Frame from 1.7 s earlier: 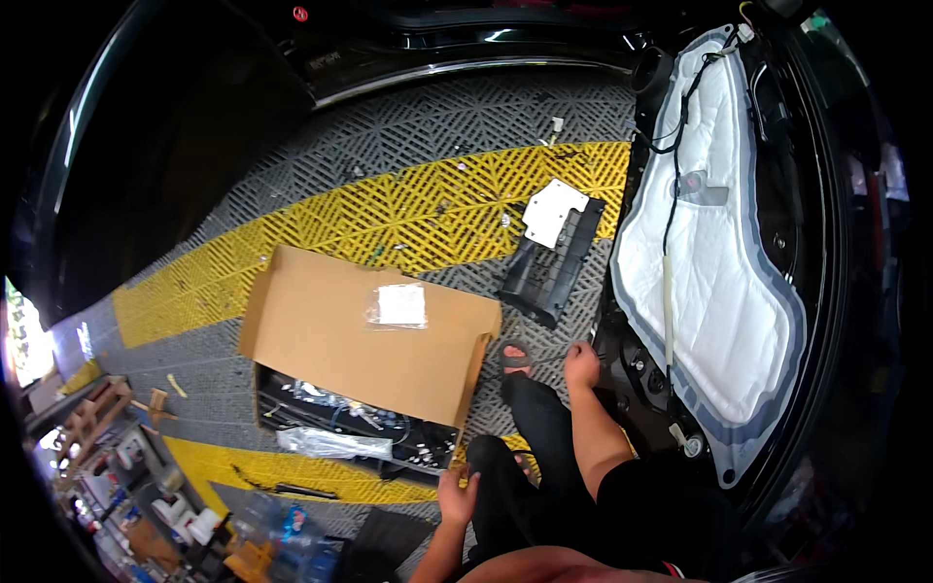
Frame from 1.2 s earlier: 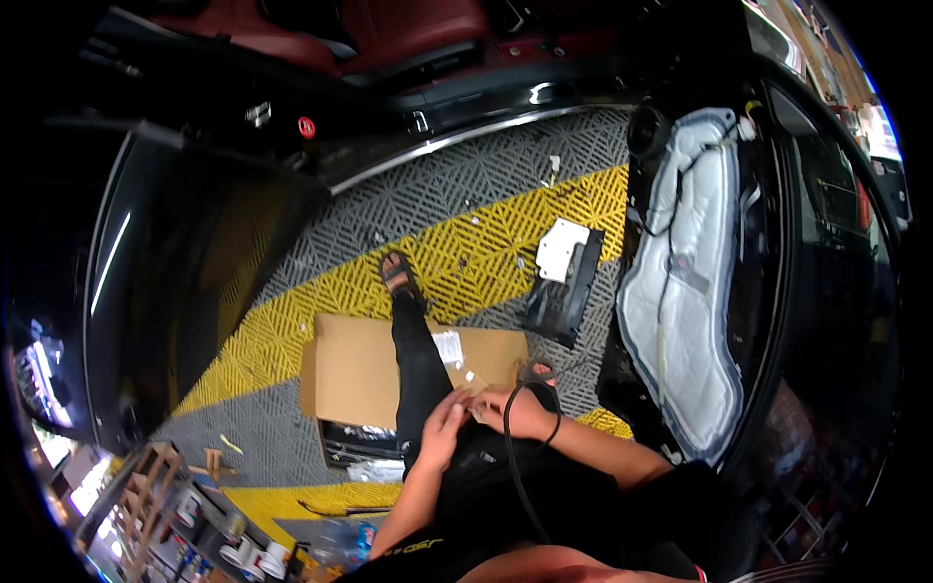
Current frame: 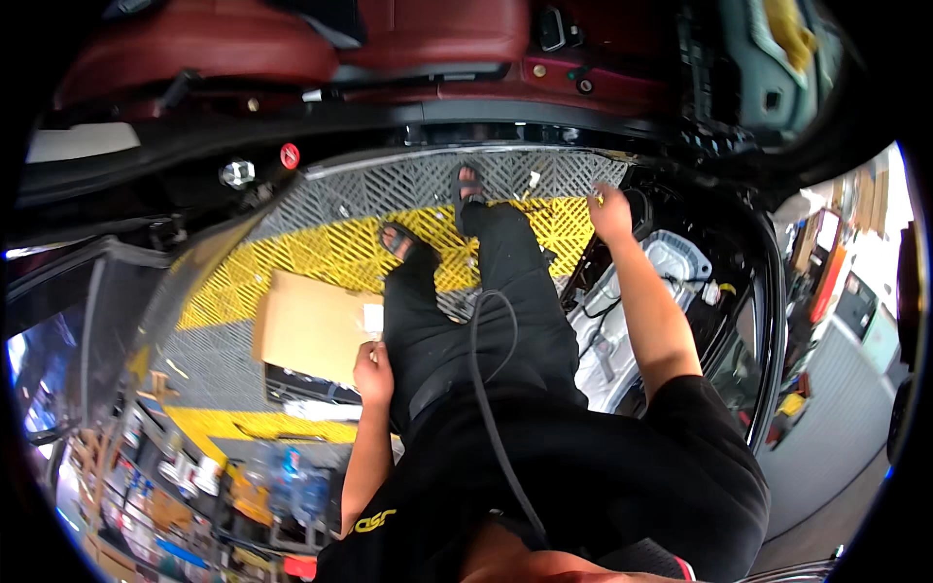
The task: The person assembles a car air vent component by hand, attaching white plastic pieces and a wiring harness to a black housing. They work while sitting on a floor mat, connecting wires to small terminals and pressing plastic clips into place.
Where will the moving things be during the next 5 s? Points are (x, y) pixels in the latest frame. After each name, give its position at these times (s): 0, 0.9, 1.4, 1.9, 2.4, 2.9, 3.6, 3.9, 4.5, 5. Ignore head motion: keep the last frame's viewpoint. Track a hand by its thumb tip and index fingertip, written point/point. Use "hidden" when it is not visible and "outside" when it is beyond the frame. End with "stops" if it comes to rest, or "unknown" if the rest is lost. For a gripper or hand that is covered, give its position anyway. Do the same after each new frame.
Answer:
metal forked pry tool: hidden hidden hidden (571, 159) (384, 324) (330, 422) (463, 514) (477, 515) (492, 488) (503, 453)
small black module with wire harness: (373, 350) hidden hidden hidden hidden hidden (479, 518) (492, 519) (500, 486) (518, 449)
left hand: (379, 349)/(377, 351) (542, 398)/(553, 391) (563, 374)/(570, 359) (553, 354)/(554, 342) (535, 363)/(543, 353) (479, 453)/(479, 448) (475, 510)/(473, 509) (490, 510)/(490, 509) (501, 472)/(501, 467) (511, 431)/(512, 423)
right hand: (588, 195)/(595, 183) (586, 27)/(597, 26) (606, 26)/(607, 28) (531, 143)/(547, 156) (399, 329)/(402, 317) (343, 420)/(342, 414) (469, 513)/(466, 509) (484, 513)/(481, 511) (496, 484)/(493, 484) (509, 450)/(506, 450)

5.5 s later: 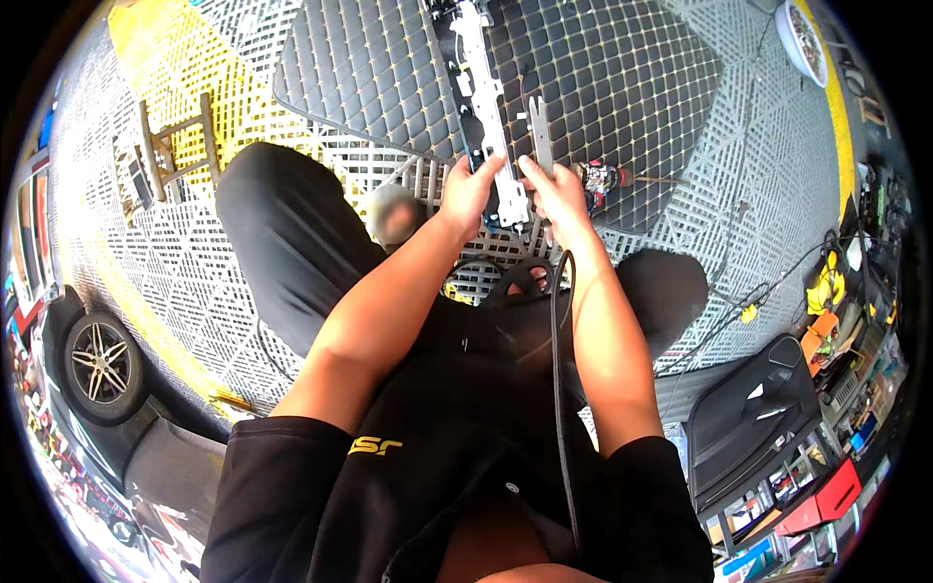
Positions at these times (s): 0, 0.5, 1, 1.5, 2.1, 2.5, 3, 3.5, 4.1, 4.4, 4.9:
metal forked pry tool: (545, 163) (514, 152) (550, 297) (409, 294) (392, 290) (380, 294) (355, 336) (329, 317) (313, 328) (323, 284) (401, 320)
long white plastic bracket: (487, 111) (410, 136) (336, 248) (272, 269) (298, 260) (282, 271) (269, 266) (264, 267) (270, 265) (278, 266) (277, 270)
long black air vent housing: (455, 44) (391, 26) (340, 136) (298, 185) (314, 187) (301, 208) (289, 233) (270, 243) (274, 247) (280, 254) (273, 262)
left hand: (496, 152)/(498, 155) (405, 182)/(426, 173) (283, 315)/(331, 278) (285, 373)/(271, 325) (319, 347)/(288, 328) (274, 377)/(265, 326) (241, 382)/(260, 330) (236, 382)/(233, 329) (248, 379)/(243, 332) (258, 378)/(259, 334) (254, 380)/(258, 330)
right hand: (523, 161)/(524, 175) (497, 176)/(474, 177) (531, 306)/(511, 278) (412, 309)/(394, 294) (393, 308)/(388, 289) (384, 313)/(378, 291) (375, 334)/(353, 324) (328, 313)/(297, 308) (310, 329)/(296, 334) (326, 323)/(321, 321) (390, 312)/(391, 320)

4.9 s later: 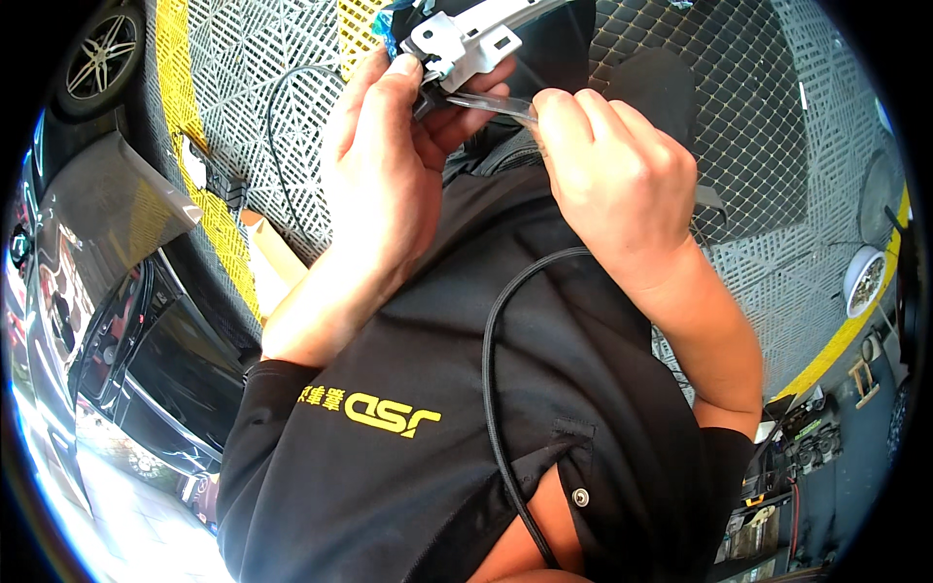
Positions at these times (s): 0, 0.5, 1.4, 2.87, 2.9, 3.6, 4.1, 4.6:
metal forked pry tool: (569, 134) (560, 69) (521, 114) (653, 106) (653, 106) (638, 118) (650, 112) (655, 120)
long white plastic bracket: (510, 9) (518, 11) (550, 43) (591, 47) (591, 48) (582, 58) (602, 51) (586, 64)
long black air vent housing: (423, 12) outside outside outside (635, 1) (633, 3) outside (634, 0)
left hand: (402, 56)/(442, 27) (396, 66)/(432, 37) outside (598, 50)/(614, 1) (597, 50)/(616, 2) (594, 58)/(610, 4) (618, 45)/outside (610, 39)/(619, 7)
right hand: (560, 121)/(568, 126) (531, 69)/(517, 12) (486, 116)/(486, 109) (637, 59)/(622, 65) (636, 58)/(622, 63) (619, 67)/(620, 85) (637, 55)/(618, 65) (648, 70)/(625, 73)

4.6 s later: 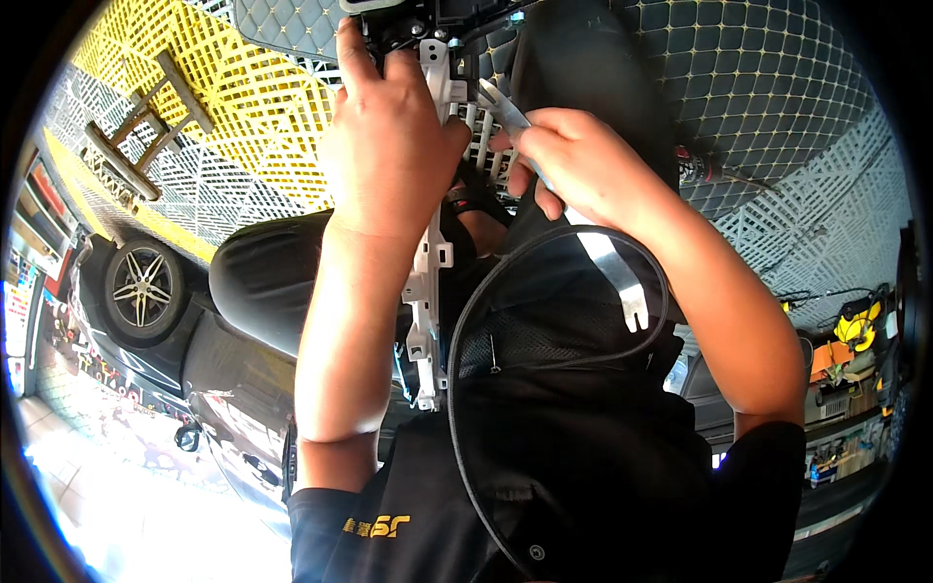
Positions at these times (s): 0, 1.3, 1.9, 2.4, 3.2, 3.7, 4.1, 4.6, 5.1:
metal forked pry tool: (569, 208) (519, 217) (571, 185) (571, 191) (648, 197) (747, 136) hidden outside (734, 30)
long white plastic bracket: (427, 233) (422, 223) (416, 224) (396, 225) (548, 113) (703, 44) hidden outside (241, 60)
long black air vent housing: (404, 32) (405, 33) (400, 32) (414, 32) (410, 39) (349, 25) outside outside outside
left hand: (438, 124)/(401, 66) (433, 114)/(401, 48) (433, 116)/(403, 44) (405, 116)/(348, 61) (364, 42)/(350, 34) (362, 43)/(369, 27) outside outside (263, 185)/(334, 96)
right hand: (515, 131)/(497, 148) (462, 139)/(490, 171) (484, 115)/(489, 154) (513, 122)/(500, 150) (566, 172)/(552, 153) (710, 86)/(688, 68) unknown

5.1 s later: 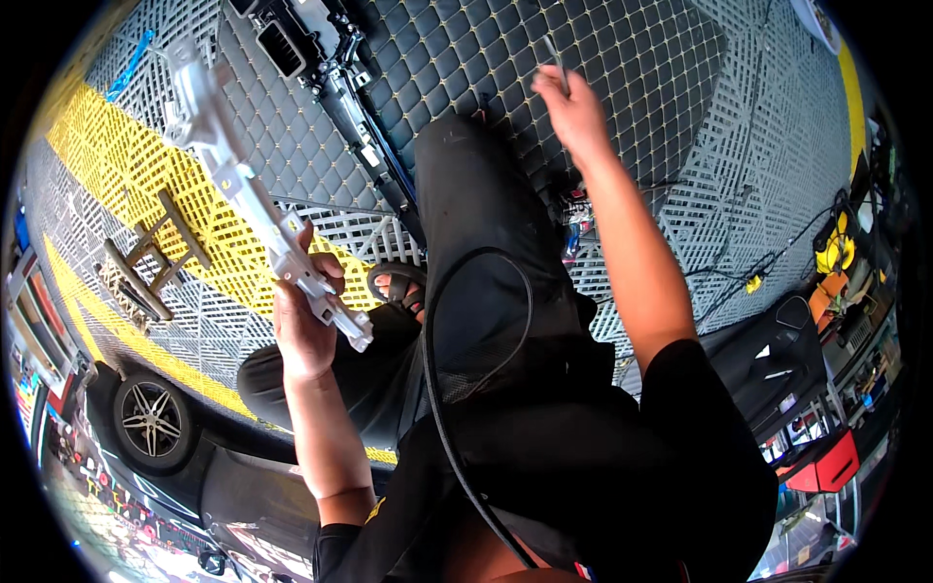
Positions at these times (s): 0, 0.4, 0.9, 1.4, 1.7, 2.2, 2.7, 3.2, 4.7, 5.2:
metal forked pry tool: (561, 76) (587, 88) stops
long white plastic bracket: (251, 201) (288, 144) (336, 179) (415, 539) outside outside outside outside outside outside
small black module with wire harness: (483, 105) (489, 89) (616, 75) outside outside outside outside outside outside outside
left hand: (274, 277)/(308, 223) (339, 261)/(335, 245) (371, 320)/(348, 296) (422, 485)/(401, 425) outside outside outside outside outside outside
right hand: (529, 81)/(533, 74) (479, 103)/(492, 87) (606, 92)/(586, 45) outside outside outside outside outside outside outside

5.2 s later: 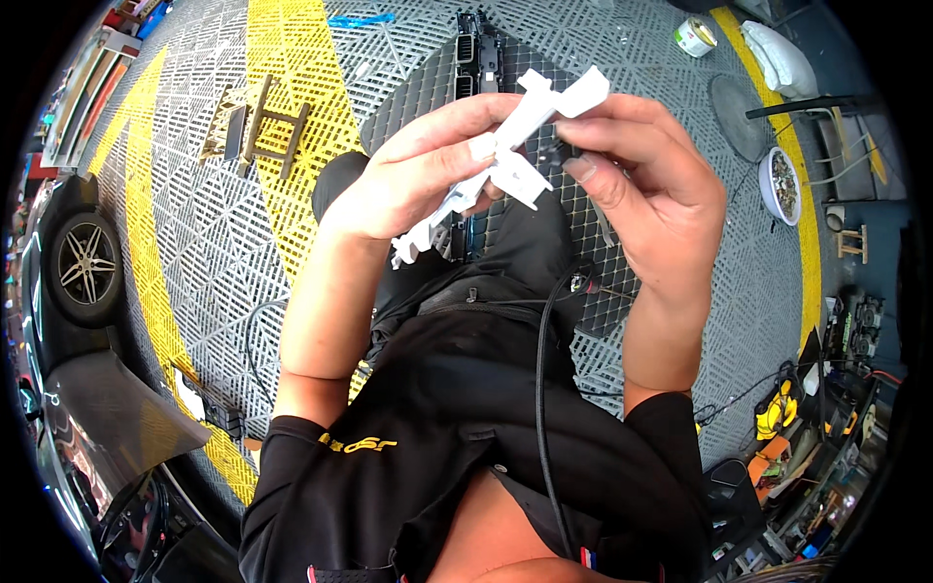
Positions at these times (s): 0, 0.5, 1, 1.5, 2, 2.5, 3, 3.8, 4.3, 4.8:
long white plastic bracket: (488, 157) (505, 159) (512, 141) (522, 155) (541, 150) (536, 178) (505, 181) (551, 165) (545, 176) (548, 178)
small black module with wire harness: (569, 149) (572, 137) (614, 174) (608, 179) (620, 189) (633, 165) (615, 124) (604, 157) (596, 179) (595, 172)
left hand: (489, 131)/(533, 106) (511, 132)/(519, 113) (531, 152)/(523, 131) (538, 182)/(542, 159) (546, 178)/(545, 158) (553, 152)/(547, 139) (558, 113)/(555, 107) (572, 164)/(569, 145) (553, 181)/(557, 148) (554, 194)/(559, 157)
right hand: (572, 159)/(569, 116) (584, 149)/(583, 118) (568, 165)/(582, 150) (553, 181)/(564, 165) (568, 186)/(575, 172) (584, 160)/(594, 144) (573, 120)/(582, 111) (595, 170)/(596, 154) (593, 177)/(593, 168) (588, 176)/(596, 162)

